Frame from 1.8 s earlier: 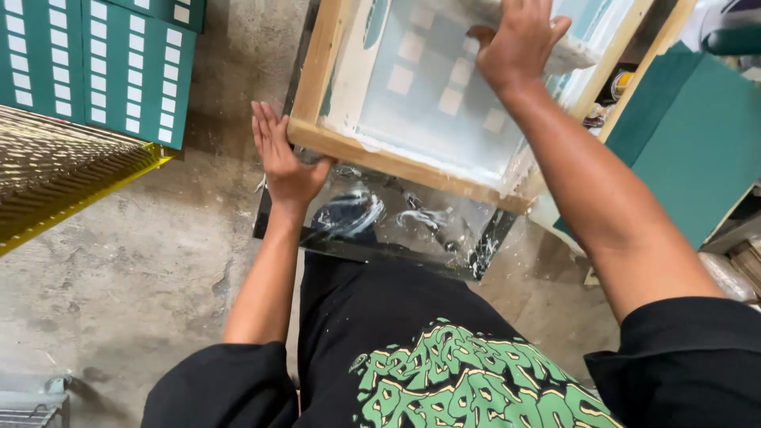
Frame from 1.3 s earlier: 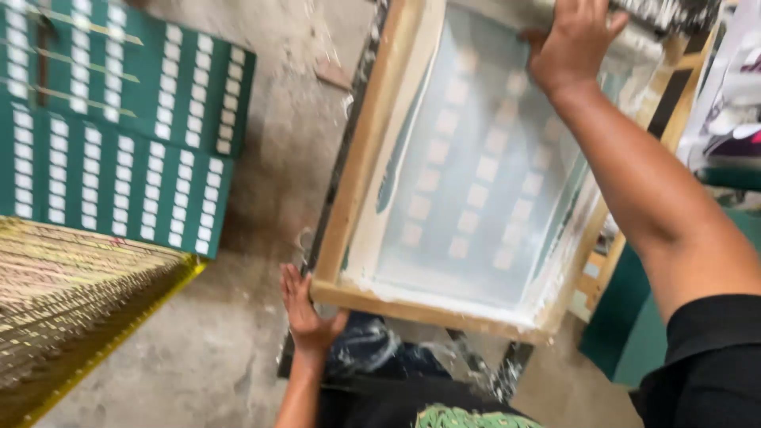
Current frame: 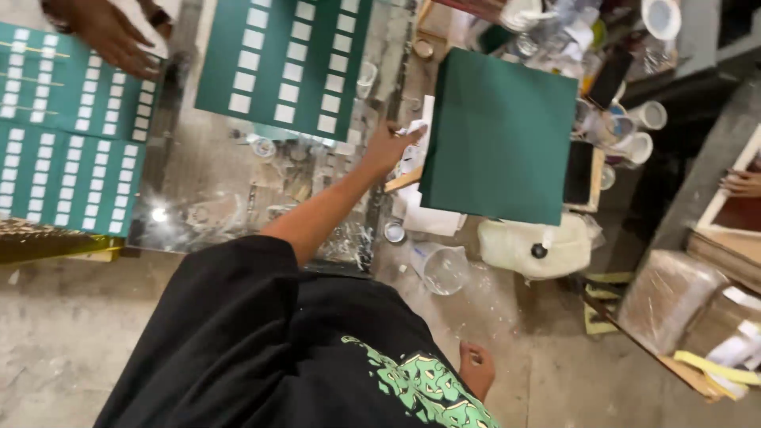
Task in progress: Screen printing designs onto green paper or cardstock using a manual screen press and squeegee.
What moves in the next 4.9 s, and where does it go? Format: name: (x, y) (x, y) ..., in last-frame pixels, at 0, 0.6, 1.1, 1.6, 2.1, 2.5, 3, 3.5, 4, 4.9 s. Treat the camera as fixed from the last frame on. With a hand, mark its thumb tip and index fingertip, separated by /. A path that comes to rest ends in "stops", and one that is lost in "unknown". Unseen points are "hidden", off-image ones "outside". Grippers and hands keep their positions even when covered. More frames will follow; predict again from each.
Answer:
wooden screen printing frame: hidden hidden (247, 23) (247, 23) (247, 23) (247, 23) (247, 23) outside (313, 5) (320, 39)
ink-covered squeegee: hidden hidden hidden hidden hidden hidden hidden outside outside (331, 92)
green cardstock sheet: (502, 137) (505, 157) (404, 163) (340, 142) (292, 125) (262, 116) (267, 37) stops
left hand: (418, 127)/(396, 125) (403, 182)/(386, 174) (335, 196)/(326, 194) (242, 91)/(234, 84) (328, 121)/(325, 86) (354, 143)/(361, 93) outside (188, 109)/(109, 46) (227, 142)/(180, 110) (238, 154)/(192, 123)
right hand: (464, 340)/(469, 341) (476, 312)/(476, 313) (454, 277)/(458, 274) (431, 318)/(435, 316) (420, 356)/(425, 354) (427, 363)/(432, 361) (523, 290)/(528, 285) outside outside (334, 107)/(323, 91)

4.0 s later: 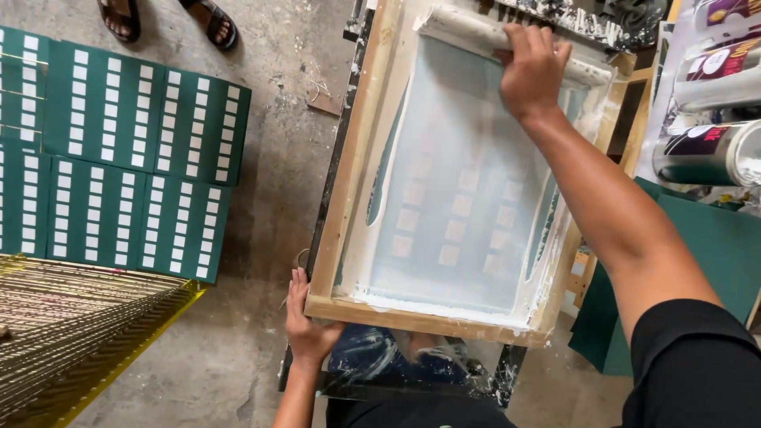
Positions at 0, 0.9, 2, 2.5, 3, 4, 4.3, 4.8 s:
wooden screen printing frame: (458, 172) (466, 224) (461, 218) (473, 173) (485, 234) (471, 201) stops
ink-covered squeegee: (514, 48) (470, 293) (535, 164) hidden hidden outside stops
green cardstock sheet: (702, 262) (702, 262) (702, 262) (702, 262) (702, 262) (605, 277) (599, 285) (399, 245)
left hand: (349, 306)/(309, 282) (351, 301)/(312, 277) (344, 304)/(304, 289) (341, 308)/(304, 293) (356, 351)/(296, 341) (539, 285)/(506, 255) (503, 273)/(484, 267) (330, 225)/(322, 219)
right hand: (509, 51)/(511, 31) (462, 273)/(454, 260) (495, 158)/(502, 138) unknown

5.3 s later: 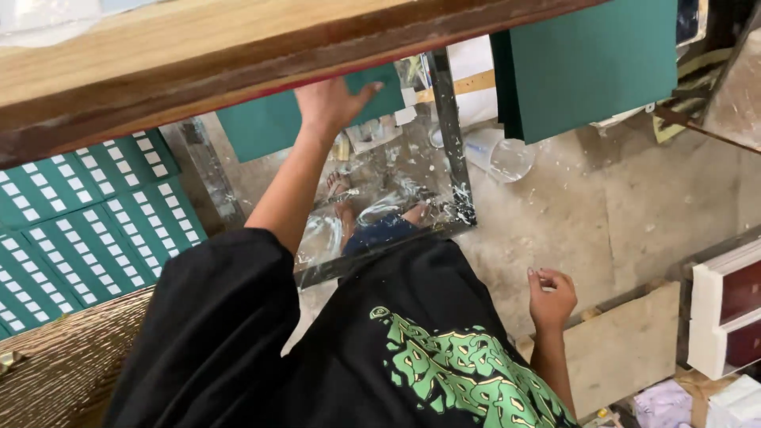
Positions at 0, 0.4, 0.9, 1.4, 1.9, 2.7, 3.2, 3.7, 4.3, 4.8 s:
wooden screen printing frame: (238, 48) (238, 48) (238, 48) (238, 48) outside outside outside (347, 20) (372, 28) outside
ink-covered squeegee: outside outside outside outside outside outside outside (387, 58) (373, 48) outside
green cardstock sheet: (303, 113) (306, 120) (328, 82) outside stops
left hand: (374, 82)/(332, 49) (404, 109)/(398, 60) (399, 109)/(377, 23) (284, 108)/(163, 56) (200, 90)/(16, 78) (294, 167)/(235, 153) (296, 171)/(242, 158) (297, 159)/(228, 151) (306, 153)/(237, 155) (292, 178)/(230, 179)
right hand: (532, 267)/(540, 270) (533, 315)/(538, 318) (534, 314)/(538, 318) (566, 247)/(568, 244) outside outside outside (390, 71)/(375, 52) (376, 68)/(376, 29) outside

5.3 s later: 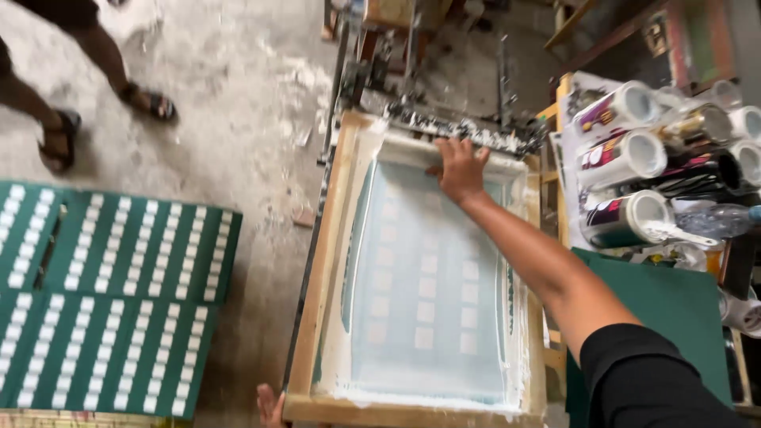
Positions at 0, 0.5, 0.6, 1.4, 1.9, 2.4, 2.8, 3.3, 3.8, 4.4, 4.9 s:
wooden screen printing frame: (428, 279) (423, 319) (428, 305) hidden hidden (366, 285) stops
ink-covered squeegee: (452, 157) (599, 340) stops
green cardstock sheet: (660, 321) (660, 321) (660, 321) (557, 291) (539, 299) (573, 315) (481, 337) (366, 274) (348, 280) (343, 271) (304, 292)
left hand: (322, 398)/(280, 387) (260, 369)/(164, 378) (274, 379)/(163, 396) (518, 338)/(491, 318) (479, 333)/(470, 322) (491, 344)/(493, 323) (389, 353)/(390, 344) (288, 269)/(276, 257) (441, 301)/(445, 267) (429, 311)/(445, 247) (388, 323)/(404, 253)
right hand: (424, 173)/(438, 142) (621, 301)/(626, 295) (656, 371)/(660, 369) outside outside outside (586, 392)/(601, 377) outside outside outside outside

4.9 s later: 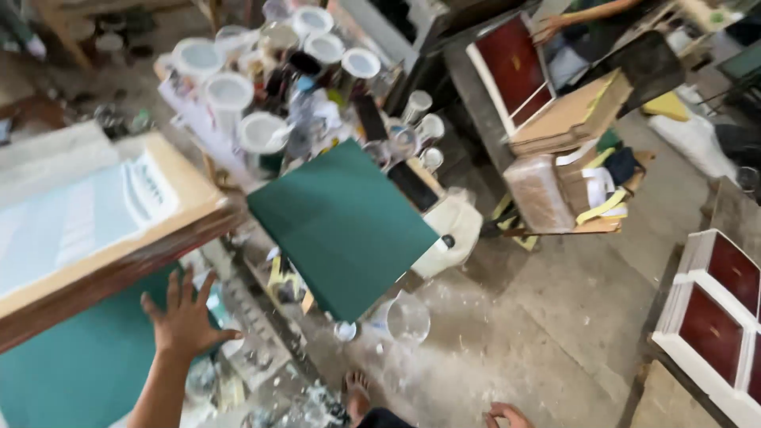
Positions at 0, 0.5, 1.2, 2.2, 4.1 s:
wooden screen printing frame: (77, 232) (29, 254) (166, 220) (163, 215) (169, 209)
ink-covered squeegee: (48, 155) (48, 155) (101, 114) (139, 180) hidden
green cardstock sheet: (89, 357) (39, 283) stops
left hand: (243, 322)/(203, 261) outside (144, 396)/(51, 418) (145, 372)/(62, 392) (147, 388)/(73, 407)
right hand: (492, 407)/(499, 406) (442, 187)/(445, 174) (127, 125)/(100, 102) (161, 188)/(146, 179) unknown

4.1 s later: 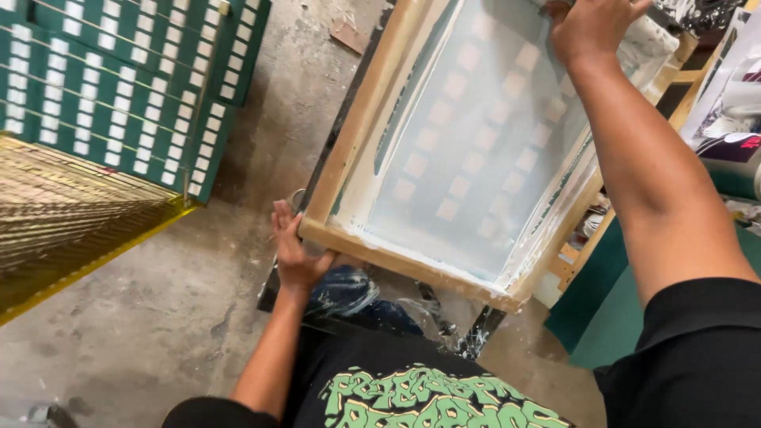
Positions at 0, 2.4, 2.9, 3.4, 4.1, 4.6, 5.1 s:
green cardstock sheet: (618, 315) (530, 288) (465, 352) (495, 375) (453, 311) (363, 196) (335, 170)
left hand: (340, 244)/(298, 218) (452, 246)/(455, 226) (416, 299)/(430, 295) (458, 319)/(475, 311) (360, 292)/(356, 281) (279, 116)/(266, 102) (448, 170)/(463, 132)

